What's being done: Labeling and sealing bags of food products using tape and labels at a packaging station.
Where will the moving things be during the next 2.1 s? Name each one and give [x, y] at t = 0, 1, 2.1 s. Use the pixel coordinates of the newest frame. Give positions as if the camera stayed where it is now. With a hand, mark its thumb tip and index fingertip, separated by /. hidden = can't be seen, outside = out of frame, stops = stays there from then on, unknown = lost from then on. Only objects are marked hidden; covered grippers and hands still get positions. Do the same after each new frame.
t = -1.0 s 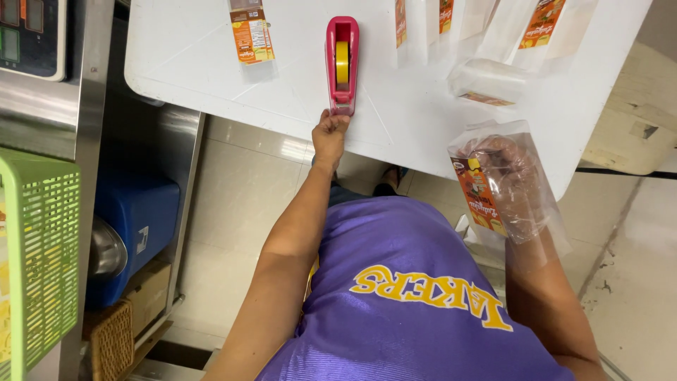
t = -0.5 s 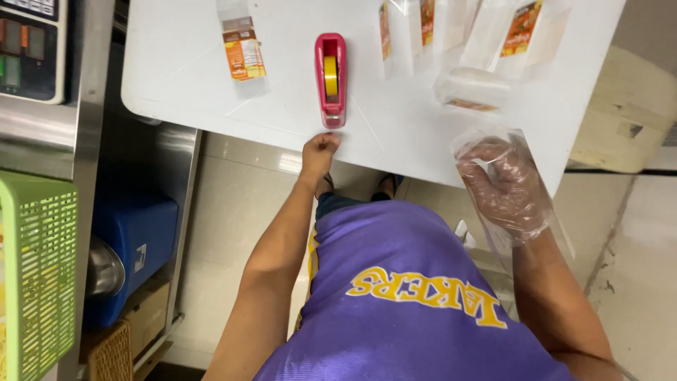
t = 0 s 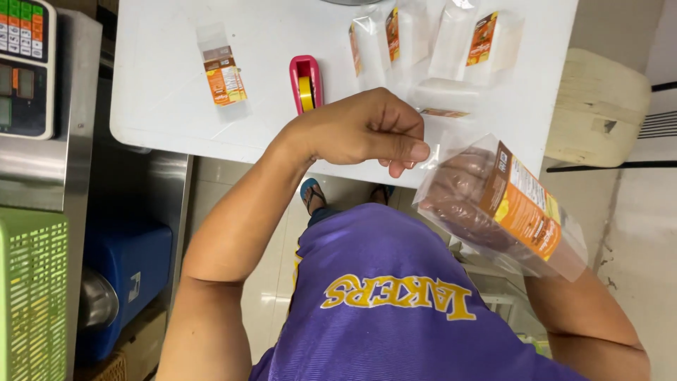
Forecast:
clear plastic bag with orange label: [501, 206] [460, 189] [457, 18]
left hand: [425, 158]/[411, 171] [437, 163]/[440, 123] [235, 132]/[229, 134]
right hand: [445, 195]/[435, 179] [436, 170]/[429, 155] [427, 136]/[431, 132]

